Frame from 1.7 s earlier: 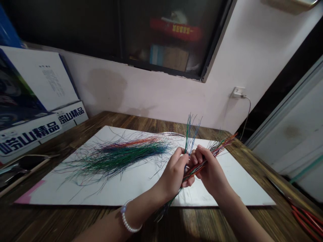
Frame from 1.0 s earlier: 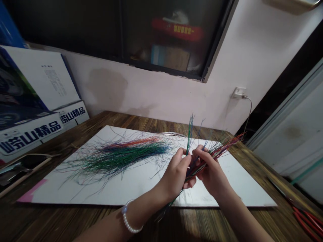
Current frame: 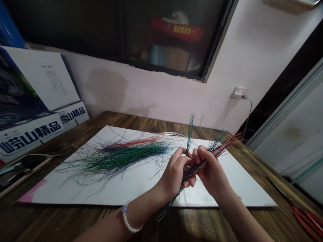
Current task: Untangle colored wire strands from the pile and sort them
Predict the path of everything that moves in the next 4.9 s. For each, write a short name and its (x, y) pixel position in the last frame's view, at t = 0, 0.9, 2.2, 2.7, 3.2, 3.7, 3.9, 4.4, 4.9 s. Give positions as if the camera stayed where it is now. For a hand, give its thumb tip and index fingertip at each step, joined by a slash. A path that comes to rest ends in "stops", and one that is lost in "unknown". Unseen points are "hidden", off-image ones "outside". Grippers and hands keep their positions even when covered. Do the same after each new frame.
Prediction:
bundle of multicolored wires: (198, 168) (199, 171) (194, 166) (197, 170) (197, 172) (196, 170) (196, 170) (213, 159) (226, 152)
left hand: (188, 158)/(190, 160) (195, 162)/(193, 162) (188, 160)/(191, 158) (187, 154)/(190, 160) (189, 153)/(193, 164) (188, 153)/(192, 162) (188, 153)/(192, 161) (186, 148)/(193, 168) (183, 159)/(195, 166)
right hand: (200, 148)/(203, 160) (198, 147)/(200, 156) (197, 150)/(198, 155) (198, 149)/(201, 157) (196, 146)/(190, 148) (196, 147)/(200, 162) (196, 147)/(199, 163) (218, 137)/(223, 153) (223, 137)/(225, 146)

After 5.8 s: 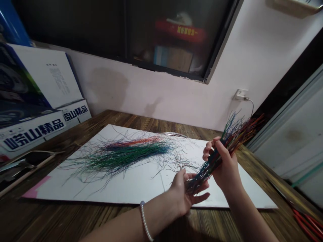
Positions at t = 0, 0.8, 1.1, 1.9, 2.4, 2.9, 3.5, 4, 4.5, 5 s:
bundle of multicolored wires: (221, 152) (219, 155) (221, 149) (236, 165) (224, 163) (222, 165) (229, 164) (219, 163) (199, 163) (153, 170)
left hand: (187, 171)/(196, 175) (191, 172)/(195, 177) (195, 171)/(200, 175) (136, 106)/(153, 114) (115, 98)/(128, 115) (99, 94)/(120, 113) (87, 91)/(108, 114) (91, 91)/(110, 115) (180, 157)/(179, 156) (188, 141)/(186, 146)
right hand: (216, 142)/(216, 141) (201, 155)/(206, 154) (202, 152)/(209, 169) (217, 163)/(225, 176) (212, 164)/(218, 177) (214, 163)/(218, 176) (218, 163)/(220, 176) (212, 166)/(211, 181) (195, 169)/(200, 190) (169, 193)/(170, 201)

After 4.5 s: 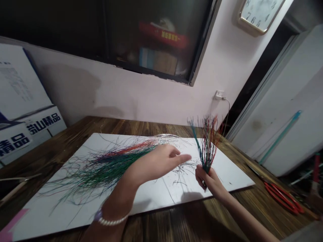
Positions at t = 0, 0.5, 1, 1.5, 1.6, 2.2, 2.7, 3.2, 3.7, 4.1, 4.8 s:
bundle of multicolored wires: (207, 160) (182, 172) (174, 181) (174, 178) (188, 180) (241, 162) (230, 161) stops
left hand: (189, 157)/(185, 157) (198, 142)/(195, 147) (186, 133)/(173, 152) (154, 120)/(147, 136) (140, 115)/(133, 131) (136, 128)/(134, 133) (146, 149)/(143, 151) (151, 145)/(144, 152) (157, 157)/(155, 155) (160, 158)/(158, 156) (161, 151)/(161, 153)
right hand: (197, 166)/(203, 184) (179, 193)/(180, 201) (178, 199)/(180, 206) (184, 209)/(187, 219) (195, 201)/(197, 211) (234, 163)/(235, 162) (231, 155)/(232, 156) (170, 161)/(167, 155) (167, 155)/(163, 158) (170, 153)/(167, 154) (170, 153)/(171, 153)

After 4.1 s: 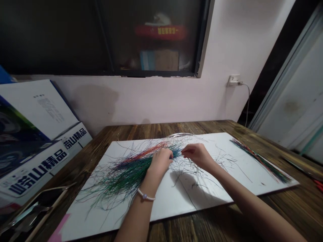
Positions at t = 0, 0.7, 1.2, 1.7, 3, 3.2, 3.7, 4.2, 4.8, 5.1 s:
pair of thin dark wire strands: hidden hidden (180, 150) (181, 151) (185, 146) (185, 144) (187, 143) (197, 140) (192, 150) (192, 145)
left hand: (174, 160)/(172, 157) (174, 153)/(174, 155) (179, 149)/(180, 154) (181, 151)/(182, 155) (172, 157)/(171, 151) (171, 160)/(170, 147) (160, 152)/(162, 137) (162, 151)/(162, 145) (211, 154)/(213, 148) (201, 140)/(204, 151)
right hand: (184, 154)/(181, 155) (184, 154)/(185, 154) (186, 150)/(185, 152) (187, 149)/(184, 152) (206, 134)/(204, 134) (205, 133)/(204, 133) (209, 129)/(209, 131) (224, 121)/(224, 122) (211, 141)/(211, 139) (217, 137)/(222, 136)

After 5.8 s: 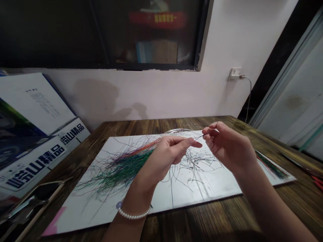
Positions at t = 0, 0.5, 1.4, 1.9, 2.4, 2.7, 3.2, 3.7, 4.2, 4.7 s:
pair of thin dark wire strands: (186, 144) (187, 144) (189, 145) (188, 145) (186, 145) (188, 145) (188, 146) (196, 144) (203, 135) (212, 135)
left hand: (197, 139)/(202, 148) (197, 137)/(204, 147) (200, 139)/(207, 149) (201, 140)/(208, 149) (195, 136)/(206, 151) (198, 137)/(206, 152) (195, 140)/(202, 153) (194, 146)/(198, 158) (189, 148)/(188, 160) (174, 143)/(178, 148)
right hand: (216, 126)/(213, 128) (215, 128)/(213, 130) (218, 128)/(221, 127) (208, 132)/(209, 131) (205, 132)/(206, 132) (201, 134)/(202, 132) (218, 126)/(221, 128) (238, 119)/(245, 121) (254, 112)/(264, 114) (255, 124)/(263, 125)

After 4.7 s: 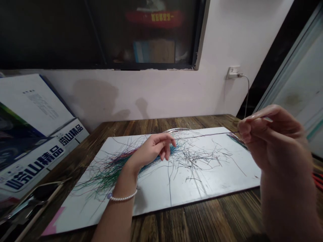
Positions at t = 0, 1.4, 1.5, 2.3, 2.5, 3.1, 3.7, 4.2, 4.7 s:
pair of thin dark wire strands: (207, 134) (180, 150) (167, 135) (136, 122) (137, 123) (137, 136) (148, 147) (144, 147) (143, 145)
left hand: (171, 142)/(175, 147) (183, 151)/(188, 164) (168, 136)/(173, 147) (139, 126)/(145, 130) (140, 126)/(145, 130) (139, 137)/(143, 143) (154, 157)/(153, 158) (149, 152)/(148, 154) (150, 150)/(149, 154)
right hand: (248, 123)/(256, 124) (195, 132)/(197, 134) (196, 130)/(189, 127) (171, 171)/(158, 165) (170, 169)/(160, 164) (160, 160)/(156, 161) (153, 159)/(153, 156) (160, 154)/(157, 155) (161, 151)/(161, 152)

